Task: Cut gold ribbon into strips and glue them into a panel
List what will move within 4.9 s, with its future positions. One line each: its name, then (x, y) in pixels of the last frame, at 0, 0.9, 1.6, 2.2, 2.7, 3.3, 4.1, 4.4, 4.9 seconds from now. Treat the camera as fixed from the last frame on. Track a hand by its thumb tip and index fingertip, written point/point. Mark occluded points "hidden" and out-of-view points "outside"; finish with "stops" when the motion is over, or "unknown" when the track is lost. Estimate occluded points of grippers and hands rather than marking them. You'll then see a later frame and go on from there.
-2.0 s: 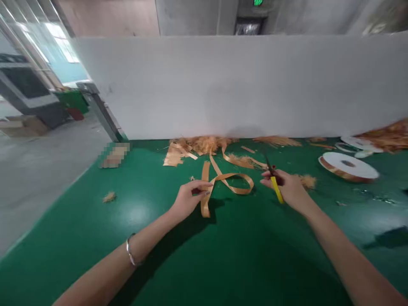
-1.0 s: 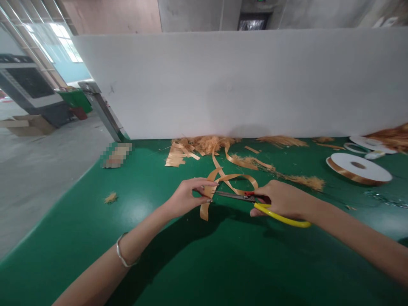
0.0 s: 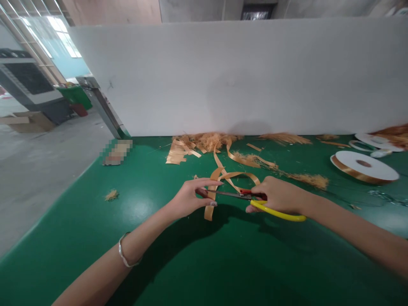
yellow and red handled scissors: (250, 198) (233, 192) (247, 173) (280, 169) (265, 198) (264, 200) (264, 201) stops
long gold ribbon: (217, 180) (222, 190) (229, 179) (224, 185) (223, 186) (227, 187) (230, 188) (233, 190) (234, 192)
left hand: (216, 204)/(222, 185) (223, 202)/(207, 177) (228, 201)/(232, 202) (218, 192)/(219, 187) (215, 192)/(217, 184) (218, 199)/(222, 188) (222, 204)/(227, 190) (225, 206)/(230, 192) (227, 208)/(230, 193)
right hand: (244, 208)/(267, 207) (224, 219)/(234, 207) (229, 182)/(239, 183) (264, 175)/(277, 172) (260, 207)/(278, 206) (259, 211)/(276, 207) (260, 212)/(278, 208) (258, 213)/(279, 208) (260, 211)/(282, 212)

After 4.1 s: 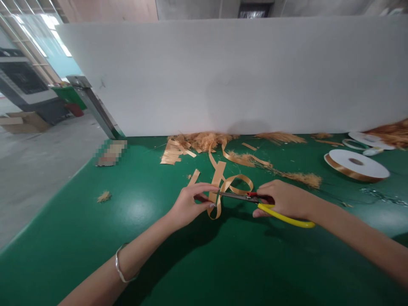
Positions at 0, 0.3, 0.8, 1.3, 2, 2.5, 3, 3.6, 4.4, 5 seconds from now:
yellow and red handled scissors: (256, 201) (255, 201) (257, 203) (268, 215) (273, 210) (267, 215) (262, 216) (261, 216) (268, 219) (246, 198)
long gold ribbon: (222, 189) (225, 191) (226, 193) (227, 196) (226, 196) (227, 196) (227, 197) stops
left hand: (214, 205)/(219, 191) (217, 207)/(222, 192) (218, 208)/(222, 193) (215, 210)/(217, 193) (211, 210)/(214, 194) (214, 216)/(219, 198) (217, 220)/(223, 202) (218, 220)/(223, 203) (205, 204)/(204, 189) (216, 218)/(208, 192)
right hand: (252, 212)/(270, 208) (250, 213)/(270, 208) (252, 211)/(273, 212) (262, 224)/(285, 225) (268, 225)/(274, 213) (260, 227)/(283, 224) (256, 228)/(279, 225) (255, 230)/(278, 227) (264, 232)/(282, 231) (230, 209)/(233, 203)

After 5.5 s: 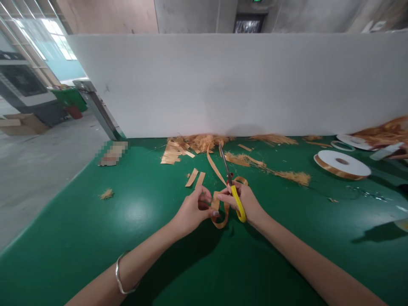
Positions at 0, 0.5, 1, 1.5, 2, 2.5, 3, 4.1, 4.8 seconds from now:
yellow and red handled scissors: (232, 186) (247, 182) (244, 175) (247, 187) (252, 198) (245, 199) (246, 201) (253, 203) (249, 189)
long gold ribbon: (223, 200) (221, 193) (217, 175) (215, 213) (221, 205) (223, 206) (223, 207) (225, 207) (228, 207)
short gold ribbon strip: hidden hidden hidden hidden hidden hidden hidden (206, 168) (211, 177)
left hand: (220, 214)/(209, 201) (207, 198)/(208, 189) (191, 157)/(192, 154) (201, 180)/(200, 170) (205, 192)/(212, 177) (209, 197)/(218, 181) (211, 196)/(218, 179) (210, 197)/(213, 179) (208, 202)/(207, 185)
right hand: (216, 197)/(226, 193) (233, 187)/(239, 184) (230, 180)/(234, 177) (240, 195)/(248, 190) (245, 206)/(261, 205) (238, 210)/(258, 206) (241, 211)/(260, 207) (246, 210)/(264, 211) (235, 198)/(243, 200)

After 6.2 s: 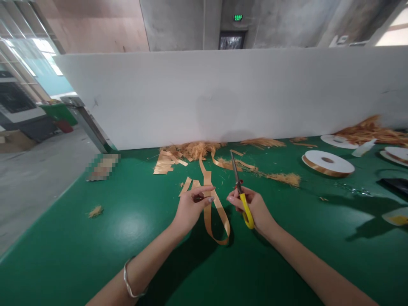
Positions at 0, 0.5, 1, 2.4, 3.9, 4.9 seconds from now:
yellow and red handled scissors: (241, 192) (256, 181) (246, 203) (241, 213) (239, 195) (240, 193)
long gold ribbon: (222, 214) (219, 209) (217, 207) (219, 212) (211, 207) (215, 203)
left hand: (215, 199)/(215, 188) (207, 197)/(208, 180) (202, 197)/(211, 178) (207, 205)/(220, 185) (202, 197)/(193, 178) (211, 204)/(212, 202)
right hand: (227, 198)/(236, 199) (242, 189)/(254, 183) (240, 215)/(255, 212) (233, 223)/(253, 219) (225, 210)/(235, 207) (222, 203)/(234, 203)

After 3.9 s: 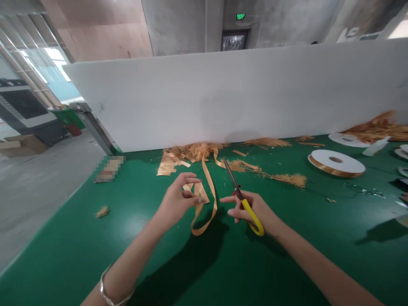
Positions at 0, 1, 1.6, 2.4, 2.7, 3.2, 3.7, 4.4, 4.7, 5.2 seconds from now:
yellow and red handled scissors: (241, 196) (242, 194) (226, 205) (233, 199) (230, 202) (229, 203) (252, 195) (249, 205) (244, 209) (239, 208)
long gold ribbon: (213, 208) (217, 204) (211, 198) (212, 198) (210, 201) (210, 203) (212, 194) stops
left hand: (204, 198)/(195, 179) (213, 205)/(214, 203) (212, 204)/(205, 182) (211, 203)/(207, 177) (212, 196)/(200, 174) (209, 194)/(206, 184) (203, 196)/(205, 187) (203, 202)/(208, 190) (202, 205)/(210, 193) (204, 206)/(211, 194)
right hand: (227, 211)/(237, 208) (224, 204)/(236, 205) (213, 222)/(214, 206) (216, 216)/(228, 208) (213, 221)/(225, 211) (212, 223)/(224, 214) (249, 199)/(255, 199) (243, 215)/(258, 212) (236, 219)/(251, 214) (233, 218)/(251, 214)

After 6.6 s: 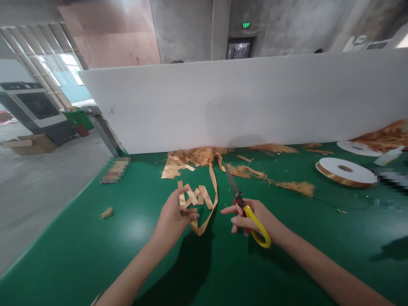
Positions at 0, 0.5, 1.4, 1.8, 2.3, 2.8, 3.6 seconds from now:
yellow and red handled scissors: (242, 202) (230, 195) (231, 197) (247, 197) (251, 208) (246, 214) (247, 215)
long gold ribbon: (214, 202) (212, 195) (213, 192) (209, 190) stops
left hand: (198, 214)/(189, 192) (206, 193)/(198, 192) (211, 202)/(210, 198) (205, 201)/(204, 190) (206, 204)/(209, 188) (208, 211)/(216, 193) (209, 213)/(218, 193)
right hand: (229, 220)/(234, 217) (214, 208)/(225, 206) (216, 208)/(224, 208) (233, 202)/(247, 198) (244, 213)/(254, 214) (241, 220)/(254, 219) (251, 217)/(259, 220)

